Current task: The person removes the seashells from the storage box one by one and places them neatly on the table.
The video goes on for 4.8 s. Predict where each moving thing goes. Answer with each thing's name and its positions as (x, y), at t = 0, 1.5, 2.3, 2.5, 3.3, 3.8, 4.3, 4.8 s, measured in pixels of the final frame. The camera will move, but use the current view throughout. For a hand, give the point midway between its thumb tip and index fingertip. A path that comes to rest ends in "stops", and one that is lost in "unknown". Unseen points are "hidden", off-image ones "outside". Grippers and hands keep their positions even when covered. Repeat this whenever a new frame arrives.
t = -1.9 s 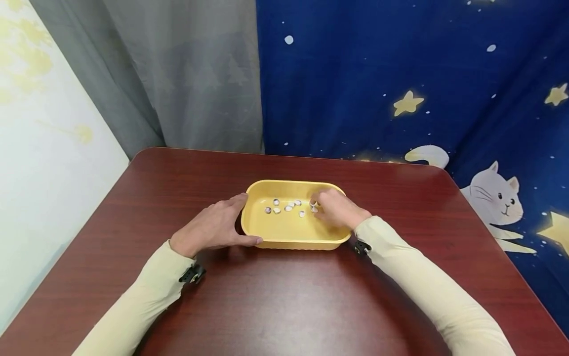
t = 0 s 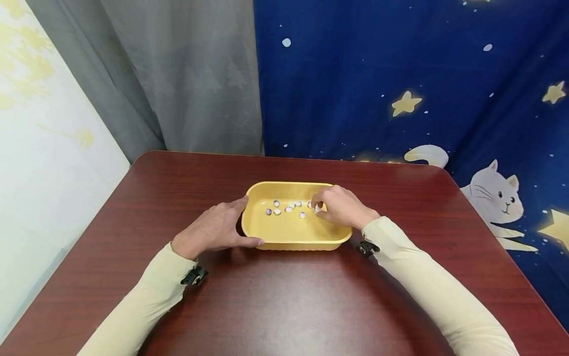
white seashell: (317, 209) (298, 236) (280, 264) (276, 270) (267, 273) stops
right hand: (310, 210) (289, 239) (271, 269) (270, 274) (260, 276) (259, 276) (261, 272) (282, 242)

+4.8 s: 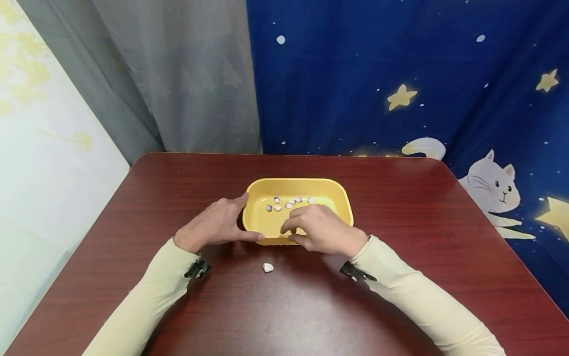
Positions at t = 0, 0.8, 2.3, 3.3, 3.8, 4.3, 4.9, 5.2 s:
pale bluish-white seashell: (310, 200) hidden (313, 203) (316, 205) (314, 210) (308, 219) (300, 232) (296, 235)
right hand: (282, 237) (305, 208) (308, 205) (309, 205) (308, 213) (301, 222) (295, 235) (290, 238)

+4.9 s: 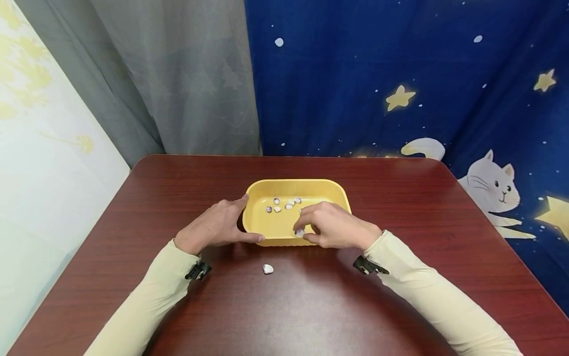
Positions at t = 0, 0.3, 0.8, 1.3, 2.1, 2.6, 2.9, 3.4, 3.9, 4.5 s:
pale bluish-white seashell: (300, 232) (295, 235) (291, 242) (285, 256) (282, 269) stops
right hand: (294, 236) (290, 239) (285, 246) (279, 259) (277, 273) (275, 272) (275, 272) (285, 268) (292, 252) (284, 222)

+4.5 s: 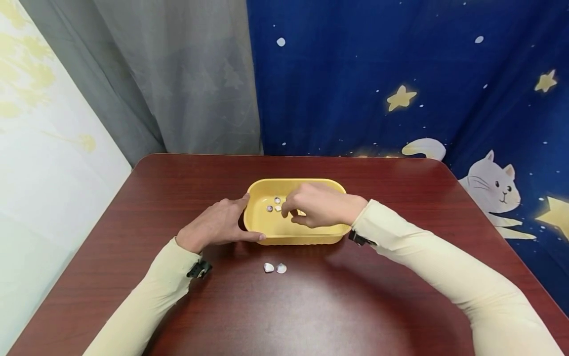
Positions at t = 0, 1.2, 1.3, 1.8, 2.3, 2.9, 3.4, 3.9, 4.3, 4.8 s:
cream seashell: (277, 208) hidden hidden (277, 209) (281, 207) (287, 204) (291, 213) (299, 225) (301, 236) (297, 255)
right hand: (284, 221) (267, 209) (269, 209) (273, 210) (277, 205) (283, 205) (290, 215) (295, 227) (296, 238) (292, 257)

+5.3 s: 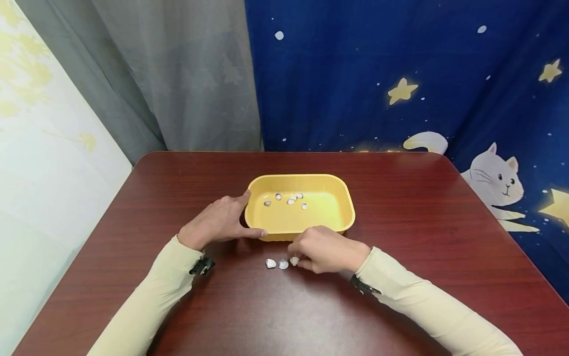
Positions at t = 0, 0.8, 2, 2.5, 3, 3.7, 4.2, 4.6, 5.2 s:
right hand: (291, 265) (290, 265) (297, 251) (295, 228) (293, 205) (282, 192) (276, 198) (273, 200) (272, 201)

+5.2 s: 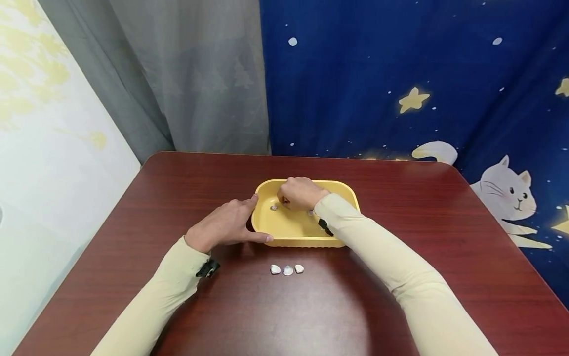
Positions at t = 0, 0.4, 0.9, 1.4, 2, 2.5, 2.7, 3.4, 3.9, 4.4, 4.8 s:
purple-gray seashell: (286, 202) (288, 203) (291, 203) (299, 210) (306, 227) (310, 238) (311, 241) (314, 259) (314, 267) stops
right hand: (279, 205) (281, 205) (285, 206) (296, 211) (302, 228) (305, 240) (305, 243) (308, 260) (307, 270) stops

